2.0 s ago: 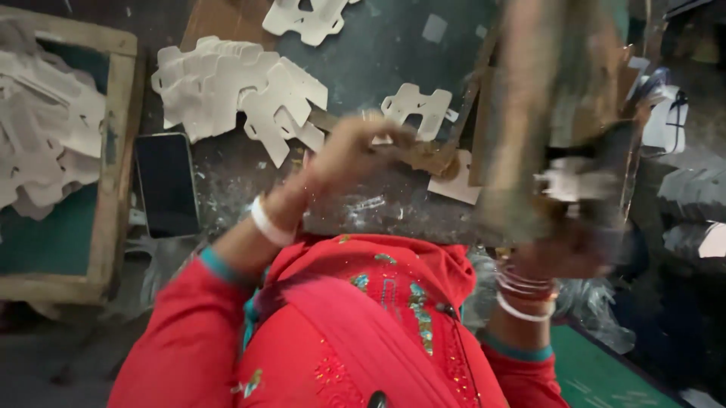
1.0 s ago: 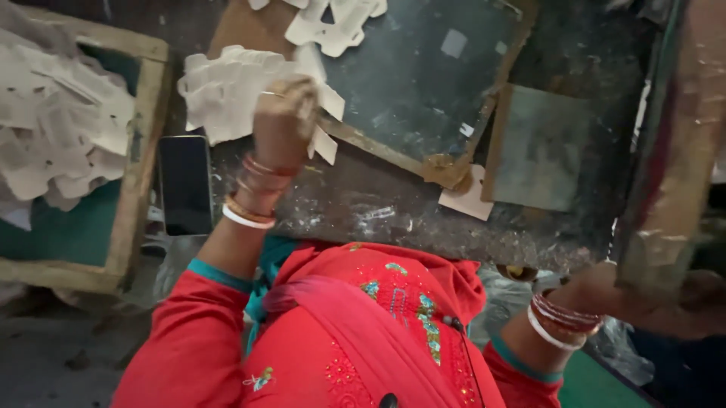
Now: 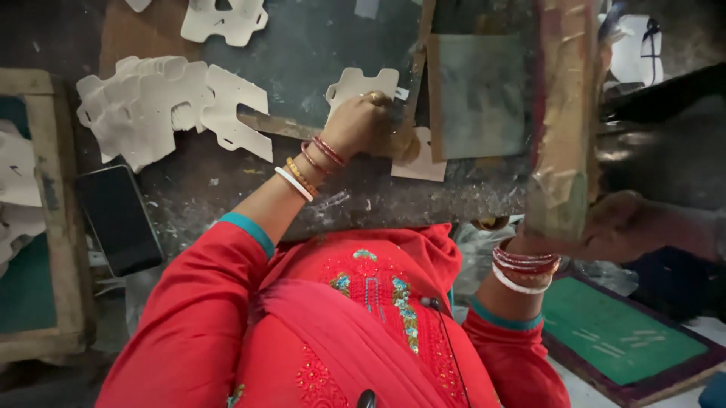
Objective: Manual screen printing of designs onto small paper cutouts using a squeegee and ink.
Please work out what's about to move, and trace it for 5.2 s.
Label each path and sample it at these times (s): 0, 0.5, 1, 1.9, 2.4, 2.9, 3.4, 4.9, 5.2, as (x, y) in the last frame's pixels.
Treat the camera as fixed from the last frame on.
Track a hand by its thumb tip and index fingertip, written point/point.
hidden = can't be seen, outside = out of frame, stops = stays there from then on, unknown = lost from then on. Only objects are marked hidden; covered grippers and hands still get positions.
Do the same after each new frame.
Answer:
wooden screen printing frame: (565, 102) (440, 75) (436, 80) (441, 60) (558, 34) (560, 47) (549, 83) (443, 63) (453, 65)
flat shiny squeegee: (664, 153) (403, 143) (349, 123) (400, 150) (629, 134) (627, 149) (637, 155) (358, 141) (387, 154)
white paper cutout: (363, 93) hidden hidden hidden (345, 89) outside stops
white paper cutout: (238, 110) (238, 110) (238, 110) (238, 110) (238, 110) (299, 97) (364, 94) hidden hidden
left hand: (389, 128)/(391, 121) (323, 181)/(324, 173) (327, 200)/(291, 183) (338, 198)/(320, 177) (348, 49)/(337, 44) (319, 125)/(327, 116) (388, 126)/(391, 121) (320, 193)/(291, 171) (335, 193)/(312, 180)
right hand: (669, 219)/(607, 223) (432, 165)/(427, 148) (365, 135)/(359, 116) (407, 171)/(401, 154) (616, 173)/(623, 172) (598, 191)/(633, 193) (609, 184)/(656, 172) (367, 160)/(351, 144) (392, 181)/(386, 160)

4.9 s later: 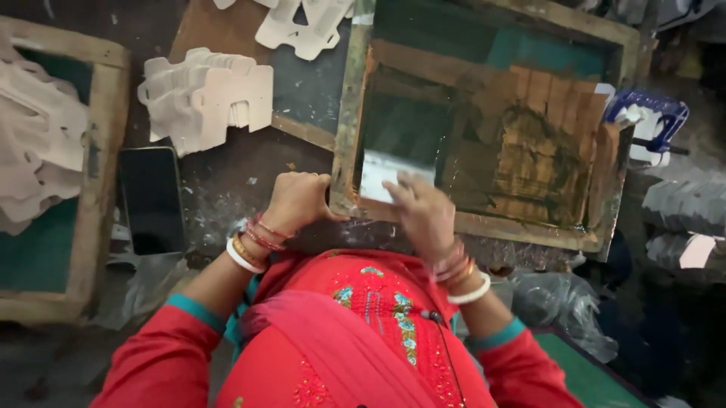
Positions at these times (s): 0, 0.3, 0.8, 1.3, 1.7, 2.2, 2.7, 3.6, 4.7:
wooden screen printing frame: (488, 119) (503, 127) (619, 118) (641, 132) (634, 136) (607, 159) (601, 152) (489, 122) (479, 114)
flat shiny squeegee: (395, 179) (424, 198) (675, 224) (677, 241) (677, 254) (678, 269) (673, 241) (434, 170) (466, 171)
white paper cutout: hidden hidden (412, 122) (299, 26) stops
white paper cutout: hidden hidden hidden hidden (328, 125) (401, 126) (406, 121) hidden hidden
left hand: (346, 220)/(320, 194) (364, 226)/(343, 208) (404, 103)/(397, 93) (261, 140)/(251, 102) (350, 155)/(353, 148) (415, 165)/(425, 159) (418, 160)/(424, 150) (346, 205)/(347, 192) (350, 209)/(327, 191)
right hand: (400, 198)/(388, 181) (423, 223)/(422, 204) (647, 250)/(678, 236) (634, 287)/(678, 276) (616, 272)/(673, 279) (627, 259)/(675, 271) (622, 277)/(662, 280) (453, 198)/(456, 179) (482, 191)/(464, 181)

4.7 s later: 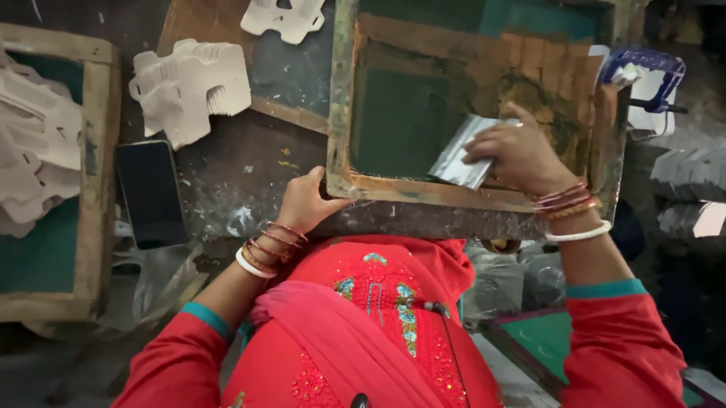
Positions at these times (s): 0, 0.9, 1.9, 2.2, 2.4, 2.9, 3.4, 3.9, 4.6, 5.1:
wooden screen printing frame: (476, 91) (485, 98) (591, 94) (613, 95) (618, 98) (598, 125) (579, 115) (481, 97) (479, 97) (485, 111)
flat shiny squeegee: (467, 151) (397, 178) (658, 195) (664, 211) (675, 211) (679, 211) (656, 176) (486, 156) (395, 74) (411, 181)
white paper cutout: hidden hidden (308, 10) (288, 22) stops
white paper cutout: hidden hidden hidden hidden (266, 98) (406, 101) (400, 107) hidden hidden hidden
left hand: (352, 198)/(328, 181) (351, 218)/(317, 194) (303, 23)/(285, 13) (244, 128)/(238, 111) (286, 125)/(289, 117) (417, 134)/(427, 125) (411, 150)/(425, 144) (353, 203)/(329, 191) (355, 204)/(322, 187) (356, 214)/(323, 184)
right hand: (485, 170)/(466, 161) (397, 198)/(385, 179) (634, 225)/(621, 233) (624, 218)/(613, 221) (624, 222)/(618, 223) (646, 249)/(651, 245) (642, 204)/(665, 186) (496, 176)/(494, 159) (408, 92)/(400, 78) (424, 200)/(418, 183)

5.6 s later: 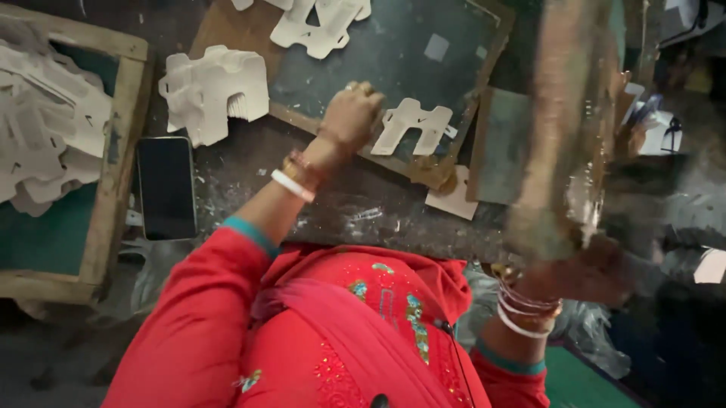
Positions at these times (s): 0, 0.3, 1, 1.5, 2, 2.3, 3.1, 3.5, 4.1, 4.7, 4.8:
wooden screen printing frame: (573, 119) (620, 110) (625, 131) (601, 160) (569, 135) (493, 114) (489, 119) (537, 115) (609, 114) (596, 116) (595, 114)
flat shiny squeegee: (635, 215) (643, 217) (661, 221) (675, 223) (633, 194) (423, 172) (404, 187) (568, 201) (650, 219) (636, 210) (640, 209)
stack of white paper cutouts: (212, 91) (212, 91) (212, 91) (212, 91) (212, 91) (212, 91) (212, 91) (212, 91) (212, 91) (240, 76) (253, 91)
white paper cutout: (413, 124) (401, 124) (307, 28) (307, 28) (307, 28) (307, 28) (307, 28) (307, 28) hidden hidden hidden
white paper cutout: hidden hidden (317, 116) (410, 121) (410, 125) (396, 110) (347, 60) (314, 27) stops
left hand: (385, 116)/(387, 108) (394, 88)/(386, 78) (336, 142)/(337, 131) (421, 157)/(431, 152) (417, 171)/(431, 168) (357, 194)/(350, 191) (355, 212)/(329, 188) (396, 157)/(406, 141) (295, 68)/(273, 32) (245, 96)/(263, 68) (268, 115)/(280, 79)
right hand: (619, 242)/(621, 235) (616, 261)/(645, 254) (628, 276)/(680, 271) (656, 256)/(663, 259) (616, 226)/(632, 215) (450, 188)/(445, 171) (406, 211)/(396, 187) (551, 204)/(576, 202) (630, 259)/(646, 256) (609, 246)/(638, 243) (614, 246)/(639, 243)

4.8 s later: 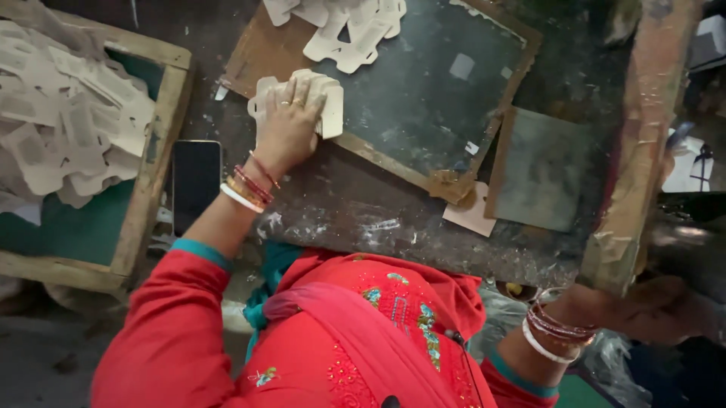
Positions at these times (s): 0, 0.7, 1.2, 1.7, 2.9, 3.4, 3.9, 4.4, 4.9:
wooden screen printing frame: (638, 142) (637, 169) (626, 178) (600, 155) (520, 143) (538, 145) (631, 164) (636, 168) (635, 183)
flat shiny squeegee: (686, 244) (709, 251) (702, 249) (628, 248) (434, 165) (513, 225) (675, 243) (686, 255) (718, 247)
stack of white paper cutouts: (297, 105) (309, 116) stops
white paper cutout: hidden (438, 125) (454, 136) (443, 142) (443, 142) (443, 142) (440, 104) (361, 51) (361, 51)
white paper cutout: hidden hidden hidden hidden hidden hidden hidden (336, 111) (451, 131)
left hand: (308, 128)/(322, 96) (447, 167)/(450, 157) (458, 176)/(460, 167) (448, 227)/(451, 221) (385, 221)/(357, 202) (419, 234)/(423, 207) (414, 89)/(411, 81) (350, 142)/(352, 138) (461, 171)/(465, 164)
right hand: (656, 281)/(685, 280) (682, 286)/(708, 264) (651, 251)/(680, 266) (613, 244)/(632, 233) (435, 183)/(426, 166) (513, 224)/(528, 216) (639, 256)/(653, 277) (679, 274)/(655, 290) (673, 281)/(686, 293)

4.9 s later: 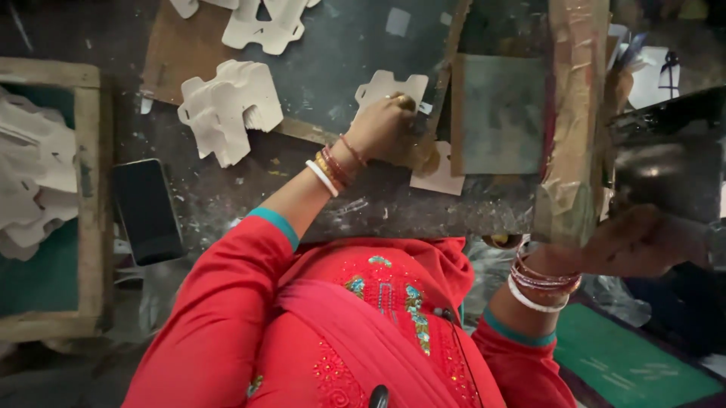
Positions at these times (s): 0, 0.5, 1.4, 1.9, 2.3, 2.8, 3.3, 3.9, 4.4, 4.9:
wooden screen printing frame: (576, 113) (565, 107) (472, 81) (484, 85) (551, 75) (588, 81) (585, 101) (585, 113) (465, 83) (462, 82)
flat shiny squeegee: (664, 164) (651, 152) (387, 106) (452, 168) (619, 144) (648, 177) (670, 164) (677, 164) (382, 150) (379, 107)
white paper cutout: (391, 93) (391, 104) (372, 110) (357, 115) (384, 107) (272, 21) stops
white paper cutout: hidden hidden hidden hidden hidden (247, 102) (380, 85) (395, 104) hidden hidden
left hand: (409, 134)/(412, 125) (408, 143)/(414, 136) (343, 203)/(312, 184) (370, 217)/(368, 183) (376, 83)/(363, 76) (289, 134)/(278, 111) (400, 116)/(406, 108) (409, 136)/(418, 133) (337, 187)/(325, 176) (338, 200)/(306, 183)
right hand: (625, 208)/(639, 216) (639, 195)/(664, 182) (389, 133)/(377, 113) (457, 182)/(461, 171) (614, 193)/(613, 185) (643, 220)/(647, 223) (638, 213)/(667, 206) (651, 223)/(667, 207) (410, 160)/(405, 145) (382, 132)/(370, 114)

